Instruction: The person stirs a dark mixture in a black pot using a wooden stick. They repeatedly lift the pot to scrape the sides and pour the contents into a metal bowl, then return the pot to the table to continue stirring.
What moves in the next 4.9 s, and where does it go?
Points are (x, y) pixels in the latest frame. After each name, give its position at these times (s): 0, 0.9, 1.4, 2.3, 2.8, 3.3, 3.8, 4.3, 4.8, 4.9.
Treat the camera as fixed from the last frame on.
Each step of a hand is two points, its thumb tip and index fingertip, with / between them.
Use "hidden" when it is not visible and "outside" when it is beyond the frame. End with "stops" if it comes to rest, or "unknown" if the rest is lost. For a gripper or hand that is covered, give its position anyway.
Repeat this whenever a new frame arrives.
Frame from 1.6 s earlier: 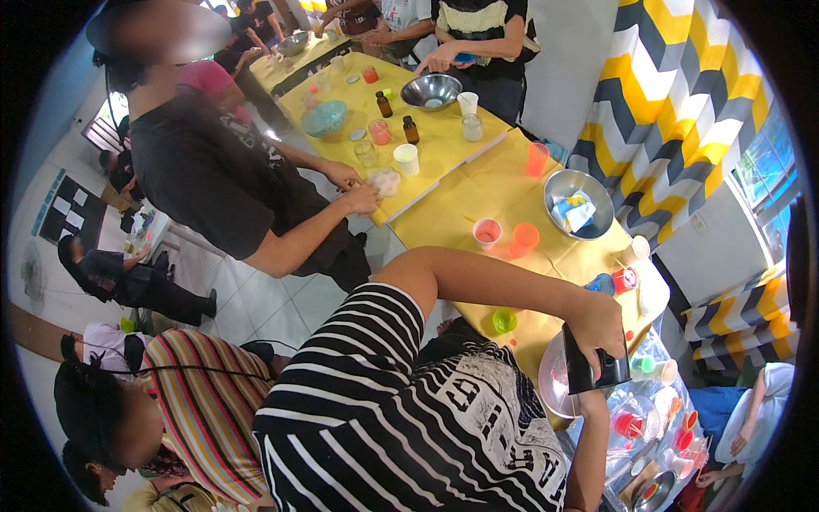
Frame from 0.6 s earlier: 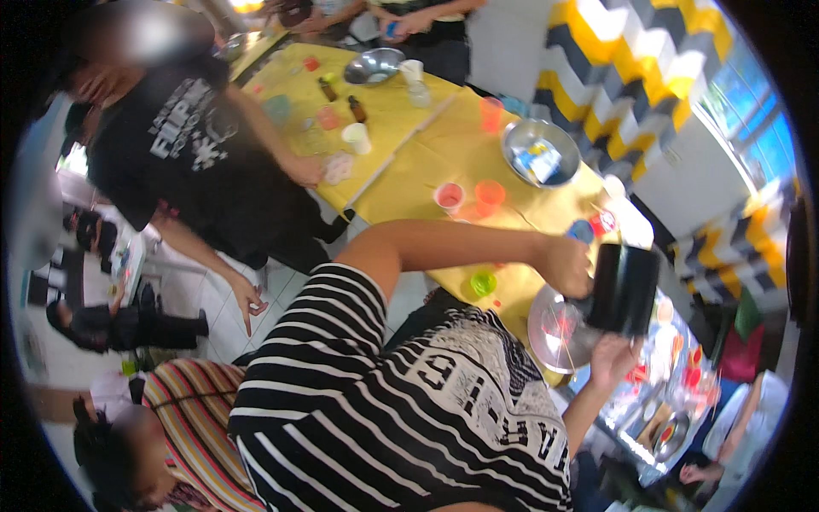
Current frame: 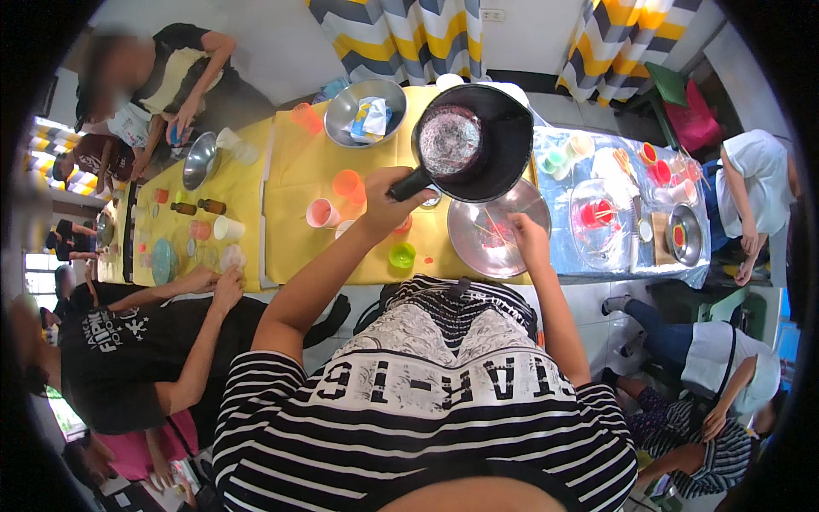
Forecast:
black pot with handle: (470, 143) (477, 218) (498, 208) (439, 145) (415, 147) (447, 151) (472, 161) (449, 167) (400, 175) (399, 186)
left hand: (432, 195)/(414, 187) (469, 231)/(447, 213) (483, 228)/(459, 206) (404, 180)/(370, 166) (348, 205)/(322, 171) (388, 205)/(361, 168) (458, 217)/(441, 200) (460, 205)/(435, 189) (402, 180)/(380, 179) (417, 196)/(393, 191)
right hand: (512, 219)/(516, 224) (502, 220)/(502, 217) (512, 245)/(519, 245) (548, 197)/(549, 214) (516, 225)/(516, 221) (611, 229)/(561, 208) (470, 225)/(467, 199) (529, 196)/(518, 176) (526, 205)/(514, 187) (517, 179)/(508, 167)

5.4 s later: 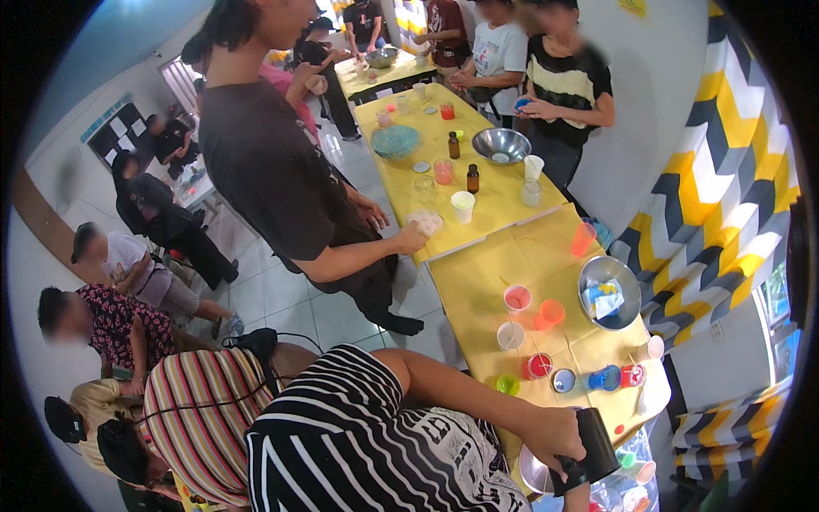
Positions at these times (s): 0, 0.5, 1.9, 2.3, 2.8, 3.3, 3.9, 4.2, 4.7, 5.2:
black pot with handle: (586, 449) (590, 438) (574, 358) (579, 367) (587, 330) (602, 345) (583, 429) (570, 437) (569, 451) (557, 458)
thin wooden stick: (556, 467) (556, 467) (556, 467) (556, 467) (556, 467) (556, 467) (579, 483) hidden hidden hidden
left hand: (555, 478)/(560, 453) (566, 461)/(571, 437) (570, 371)/(559, 351) (572, 370)/(560, 356) (577, 314)/(571, 308) (592, 321)/(585, 320) (572, 393)/(580, 369) (552, 420)/(567, 401) (547, 452)/(564, 432) (541, 452)/(559, 434)
right hand: (569, 442)/(570, 437) (571, 472)/(568, 472) (579, 433)/(582, 438) (580, 449)/(578, 455) (601, 465)/(684, 446) outside/(605, 504) (572, 489)/(582, 486) (541, 432)/(557, 425) (524, 439)/(521, 440) (523, 431)/(520, 434)

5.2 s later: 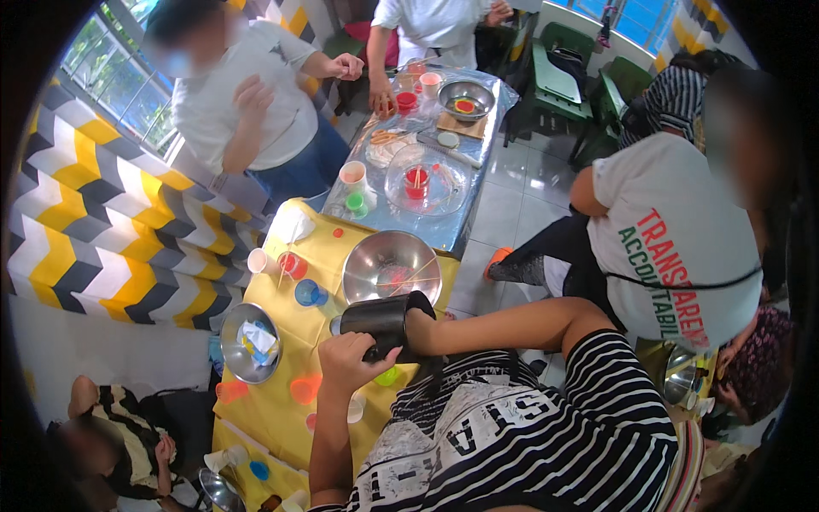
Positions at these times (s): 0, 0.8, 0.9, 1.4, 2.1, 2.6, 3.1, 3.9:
black pot with handle: (388, 328) (364, 322) (359, 321) (333, 328) (374, 323) (373, 359) (342, 391) (307, 363)
thin wooden stick: hidden (393, 312) (387, 309) (417, 273) hidden hidden (397, 325) (385, 296)
left hand: (395, 348)/(368, 352) (382, 351)/(353, 359) (376, 349)/(347, 358) (314, 350)/(301, 361) (373, 344)/(352, 350) (402, 379)/(376, 395) (370, 393)/(351, 414) (282, 413)/(283, 410)
right hand: (398, 344)/(403, 341) (388, 315)/(395, 324) (390, 303)/(390, 314) (392, 291)/(395, 287) (376, 328)/(366, 319) (381, 350)/(365, 340) (402, 315)/(406, 316) (401, 296)/(385, 292)

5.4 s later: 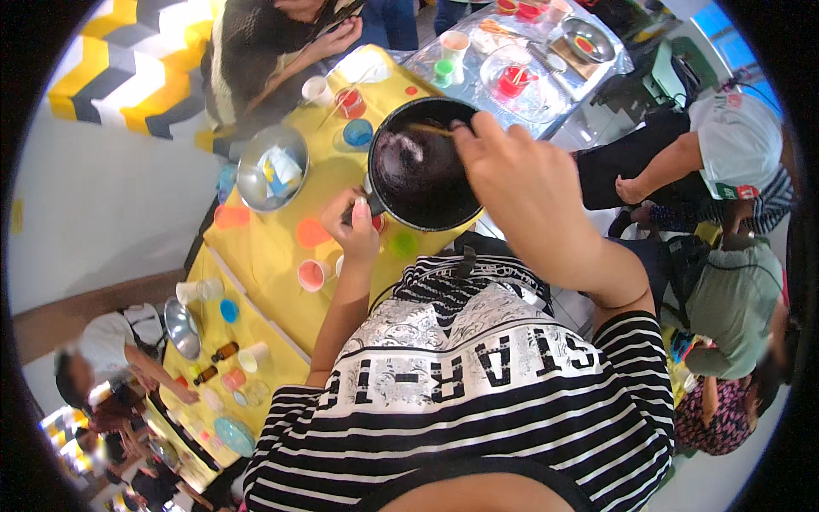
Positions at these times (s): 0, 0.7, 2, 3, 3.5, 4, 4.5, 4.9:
black pot with handle: (429, 164) (458, 177) (472, 192) (456, 177) (420, 186) (425, 158) (480, 145) (494, 147)
thin wooden stick: (433, 129) (463, 166) (476, 195) (482, 144) (476, 151) hidden hidden hidden
left hand: (358, 199)/(364, 202) (377, 191)/(381, 199) (389, 206)/(387, 213) (405, 192)/(402, 211) (399, 212)/(410, 230) (420, 199)/(420, 217) (425, 194)/(421, 190) (379, 209)/(384, 183)
right hand: (491, 169)/(478, 144) (499, 194)/(496, 186) (504, 233)/(502, 224) (539, 156)/(526, 143) (480, 158)/(477, 150) (440, 205)/(462, 133) (483, 186)/(520, 163) (507, 178)/(534, 156)

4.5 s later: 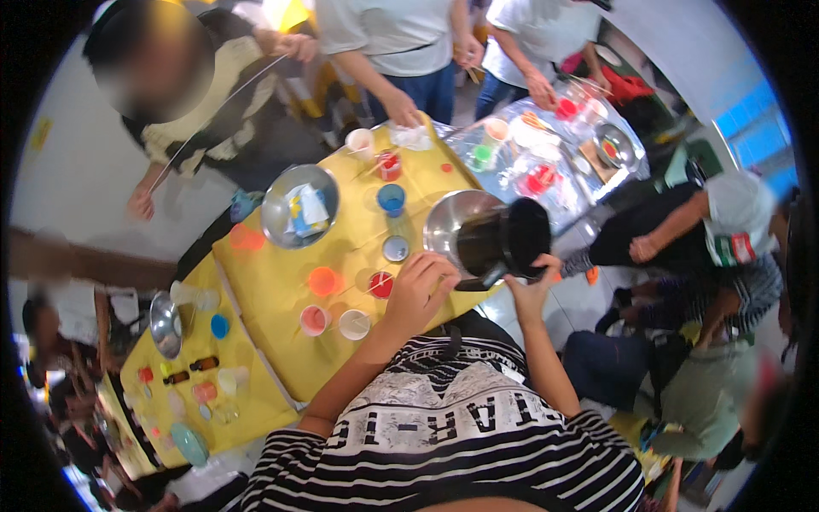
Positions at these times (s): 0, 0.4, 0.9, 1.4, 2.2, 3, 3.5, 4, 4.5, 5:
black pot with handle: (504, 239) (516, 243) (504, 237) (484, 209) (445, 195) (397, 224) (432, 208) (435, 196) (415, 219) (451, 237)
left hand: (453, 278)/(448, 273) (405, 280)/(418, 259) (423, 297)/(418, 295) (438, 309)/(430, 281) (426, 324)/(416, 308) (431, 353)/(418, 328) (443, 337)/(432, 315) (450, 320)/(436, 303) (425, 338)/(412, 320) (407, 342)/(398, 325)
right hand: (499, 277)/(536, 262) (520, 273)/(549, 258) (518, 261)/(540, 250) (507, 222)/(523, 212) (470, 204)/(486, 192) (415, 242)/(437, 212) (457, 214)/(472, 200) (459, 202)/(473, 190) (435, 229)/(455, 216) (457, 258)/(483, 250)

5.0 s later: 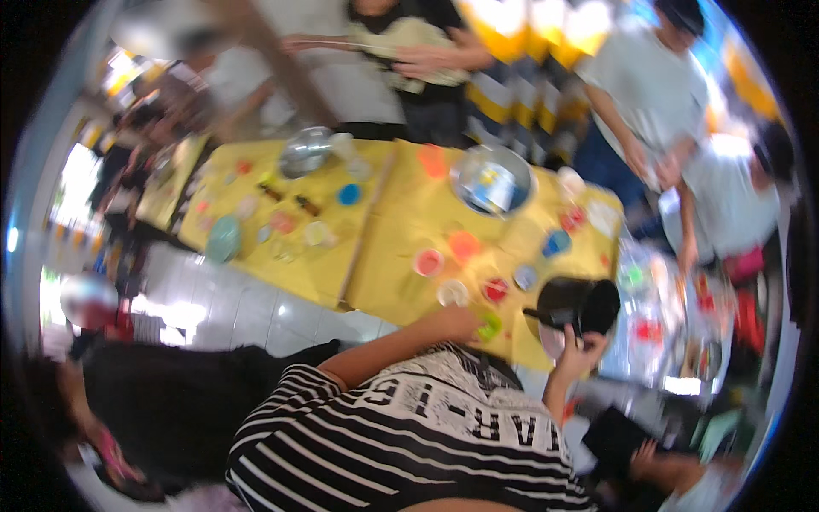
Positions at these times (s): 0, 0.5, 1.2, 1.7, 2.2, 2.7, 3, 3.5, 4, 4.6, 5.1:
black pot with handle: (577, 308) (595, 329) (581, 266) (620, 248) (603, 243) (595, 249) (591, 252) (589, 253) (590, 255) (594, 264) (594, 264)
left hand: (477, 346)/(481, 329) (539, 356)/(533, 339) (548, 266)/(553, 268) (601, 254)/(601, 252) (585, 252)/(584, 255) (577, 256)/(576, 263) (575, 255)/(574, 267) (575, 254)/(572, 266) (574, 264)/(566, 267) (564, 306)/(585, 334) (529, 288)/(550, 299)
right hand: (567, 326)/(586, 337) (569, 353)/(584, 359) (602, 351)/(604, 348) (604, 421)/(595, 413) (602, 425)/(595, 415) (583, 406)/(577, 398) (585, 409)/(584, 403) (581, 397)/(574, 390) (583, 415)/(581, 408) (529, 348)/(542, 321) (500, 345)/(515, 316)

